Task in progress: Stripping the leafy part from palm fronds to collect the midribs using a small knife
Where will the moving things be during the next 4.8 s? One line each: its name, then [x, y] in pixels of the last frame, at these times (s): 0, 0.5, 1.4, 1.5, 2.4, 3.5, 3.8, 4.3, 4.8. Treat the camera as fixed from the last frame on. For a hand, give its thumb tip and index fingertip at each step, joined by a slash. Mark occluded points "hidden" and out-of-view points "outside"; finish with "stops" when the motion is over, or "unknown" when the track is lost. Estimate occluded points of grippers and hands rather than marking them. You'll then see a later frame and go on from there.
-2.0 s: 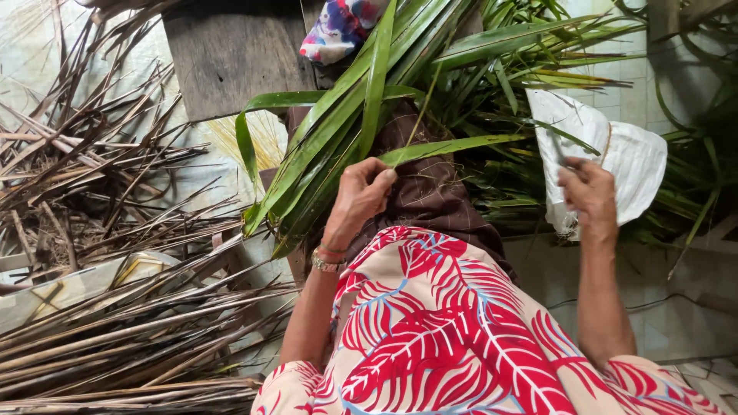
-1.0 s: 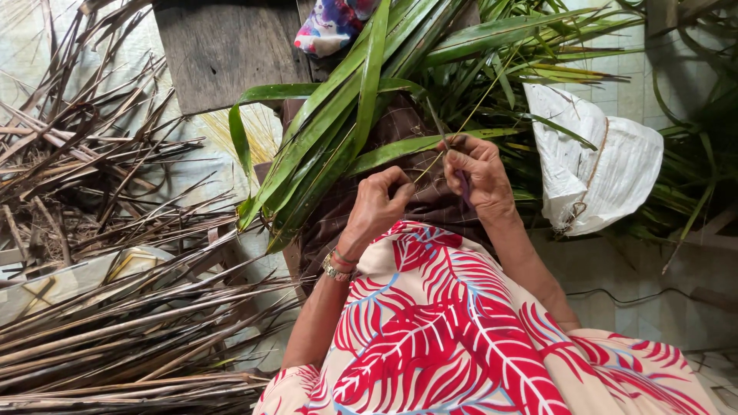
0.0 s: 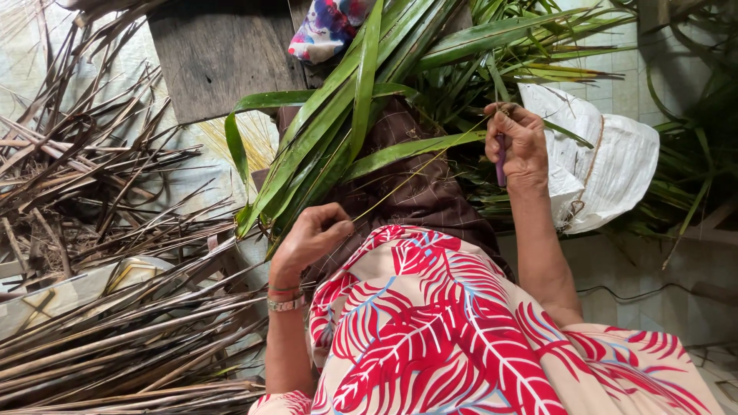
small knife with purple handle: [499, 129] [408, 174] [460, 140] [480, 132] [475, 125] [460, 137] [491, 121] [413, 184] [446, 153]
thin palm leaf midrib: [424, 167] [423, 158] [420, 158] [412, 166] [406, 179] [395, 191] [378, 190] [407, 176] [412, 186]
left hand: [350, 228]/[351, 233] [403, 179]/[400, 177] [378, 199]/[374, 201] [371, 205]/[365, 206] [380, 206]/[384, 208] [379, 209]/[377, 212] [353, 211]/[352, 209] [401, 182]/[407, 194] [399, 199]/[402, 209]
right hand: [498, 111]/[493, 108] [406, 179]/[405, 169] [457, 129]/[453, 125] [478, 117]/[474, 115] [474, 123]/[470, 123] [460, 134]/[455, 130] [492, 110]/[485, 106] [406, 190]/[406, 173] [444, 158]/[440, 149]

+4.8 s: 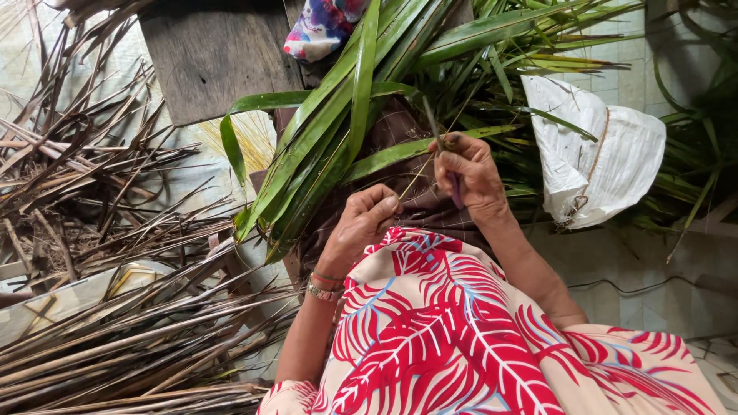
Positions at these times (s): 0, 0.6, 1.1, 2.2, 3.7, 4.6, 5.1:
small knife with purple handle: [443, 151] [485, 126] [491, 128] [473, 134] [415, 185] [483, 134] [443, 168]
thin palm leaf midrib: [409, 186] [391, 208] [382, 203] [374, 201] [350, 223] [332, 232] [383, 215]
left hand: [396, 198]/[399, 209] [372, 223]/[374, 233] [372, 219]/[376, 218] [359, 217]/[357, 216] [388, 193]/[390, 200] [353, 226]/[353, 221] [417, 185]/[422, 185]
right hand: [441, 156]/[437, 147] [486, 118]/[479, 112] [488, 118]/[483, 107] [473, 128]/[466, 122] [413, 182]/[410, 171] [480, 129]/[475, 125] [441, 171]/[443, 162]

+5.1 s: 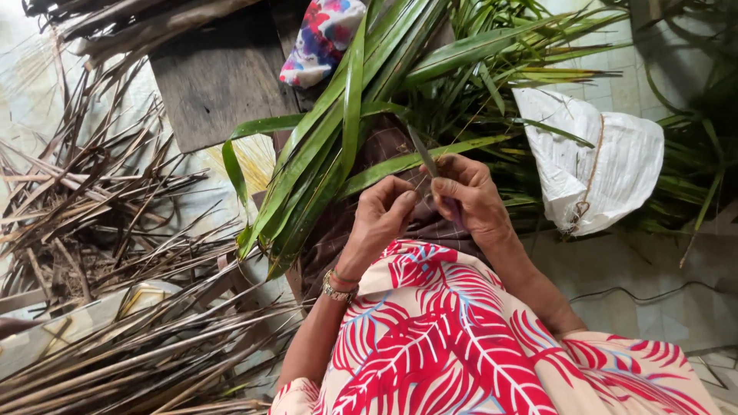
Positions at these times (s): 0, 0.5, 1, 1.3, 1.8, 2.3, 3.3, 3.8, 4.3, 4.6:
small knife with purple handle: [436, 176] [429, 189] [473, 141] [422, 192] [449, 165] [418, 196] [453, 187] [460, 168] [513, 140] [413, 189]
thin palm leaf midrib: [381, 225] [377, 228] [395, 224] [375, 230] [387, 213] [372, 224] [392, 209] [385, 217] [359, 213] [400, 196]
left hand: [411, 194]/[416, 193] [409, 210]/[412, 210] [396, 227]/[401, 227] [406, 209]/[407, 209] [391, 210]/[397, 212] [396, 198]/[399, 201] [391, 208]/[396, 200] [381, 217]/[388, 210] [360, 220]/[359, 218] [397, 208]/[399, 207]
right hand: [434, 180]/[435, 171] [430, 196]/[425, 188] [471, 143]/[462, 135] [428, 200]/[422, 184] [449, 164]/[442, 156] [417, 199]/[412, 190] [440, 172]/[436, 167] [457, 158]/[452, 156] [511, 128]/[502, 124] [412, 197]/[408, 183]

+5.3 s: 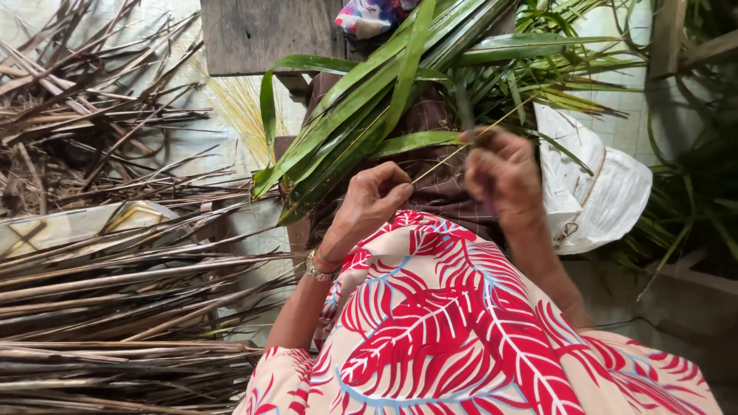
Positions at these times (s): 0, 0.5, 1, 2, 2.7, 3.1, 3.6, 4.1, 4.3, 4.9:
small knife with purple handle: [474, 148] [438, 174] [515, 139] [482, 153] [465, 151] [470, 147] [459, 151] [467, 152] [466, 154] [519, 129]
thin palm leaf midrib: [424, 174] [407, 180] [404, 177] [443, 153] [500, 120] [489, 126] [487, 123] [467, 137] [466, 139] [495, 122]
left hand: [406, 190]/[410, 188] [413, 179]/[412, 189] [385, 188]/[385, 199] [420, 174]/[416, 176] [421, 172]/[421, 172] [420, 172]/[421, 173] [422, 167]/[425, 171] [425, 181]/[428, 182] [420, 185]/[423, 186] [399, 201]/[402, 202]
right hand: [471, 152]/[468, 136] [435, 175]/[431, 167] [516, 121]/[504, 115] [478, 140]/[468, 130] [463, 150]/[458, 140] [466, 149]/[462, 139] [458, 158]/[458, 141] [468, 160]/[466, 146] [468, 159]/[462, 143] [522, 112]/[508, 104]

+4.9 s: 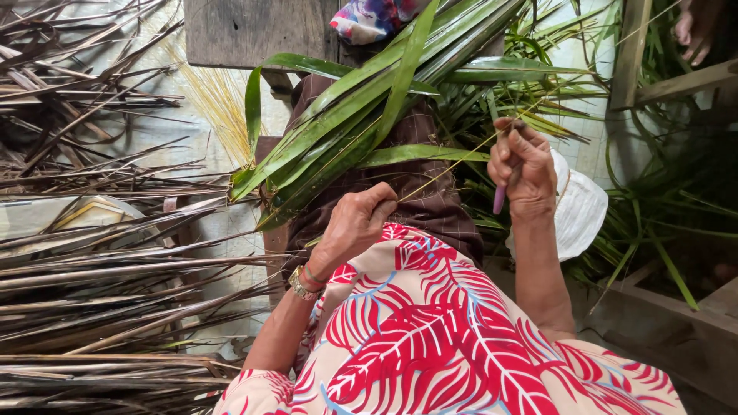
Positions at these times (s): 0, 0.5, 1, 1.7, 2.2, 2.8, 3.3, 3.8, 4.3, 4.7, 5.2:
small knife with purple handle: [509, 148] [454, 167] [469, 157] [553, 144] [435, 187] [442, 169] [460, 168] [460, 168] [497, 148] [531, 148] [454, 178]
thin palm leaf midrib: [490, 138] [474, 147] [460, 157] [410, 140] [399, 153] [382, 173] [399, 184] [430, 180] [429, 192] [409, 185] [423, 187]
left hand: [392, 205]/[394, 207] [398, 194]/[401, 199] [398, 199]/[400, 204] [355, 178]/[359, 177] [384, 131]/[382, 126] [415, 165]/[412, 159] [431, 177]/[428, 161] [430, 181]/[432, 178] [432, 190]/[434, 187] [413, 183]/[418, 182] [431, 186]/[433, 186]
right hand: [513, 132]/[500, 123] [453, 169]/[445, 159] [470, 157]/[461, 150] [561, 120]/[548, 106] [433, 193]/[425, 171] [443, 165]/[431, 150] [459, 166]/[452, 154] [459, 170]/[455, 158] [495, 142]/[489, 134] [530, 149]/[537, 131] [453, 179]/[449, 166]

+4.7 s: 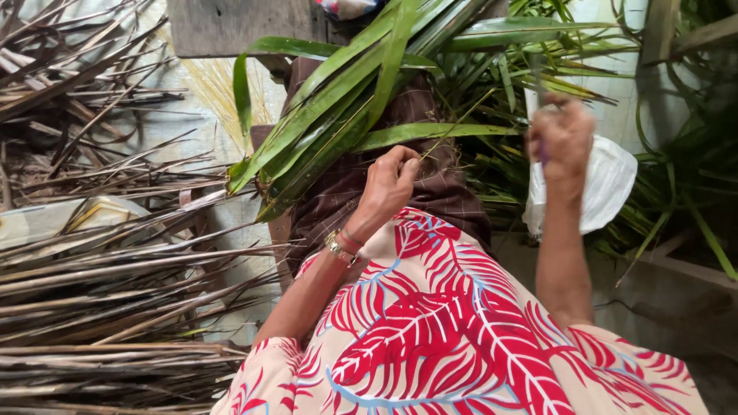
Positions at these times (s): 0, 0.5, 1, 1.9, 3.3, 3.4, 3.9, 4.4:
small knife with purple handle: [541, 115] [456, 156] [492, 129] [471, 151] [493, 126] [490, 126] [542, 117] [475, 141]
thin palm leaf midrib: [409, 167] [422, 169] [421, 184] [426, 170] [425, 180] [423, 183] [411, 156] [421, 174]
left hand: [413, 165]/[418, 163] [430, 168]/[432, 166] [428, 177]/[429, 177] [426, 163]/[435, 173] [428, 179]/[433, 182] [430, 178]/[434, 181] [414, 162]/[415, 160] [426, 173]/[426, 174]
right hand: [540, 117]/[547, 96] [455, 157]/[450, 144] [491, 124]/[484, 116] [461, 155]/[460, 139] [493, 123]/[486, 117] [490, 120]/[485, 115] [536, 100]/[535, 91] [475, 141]/[468, 126]

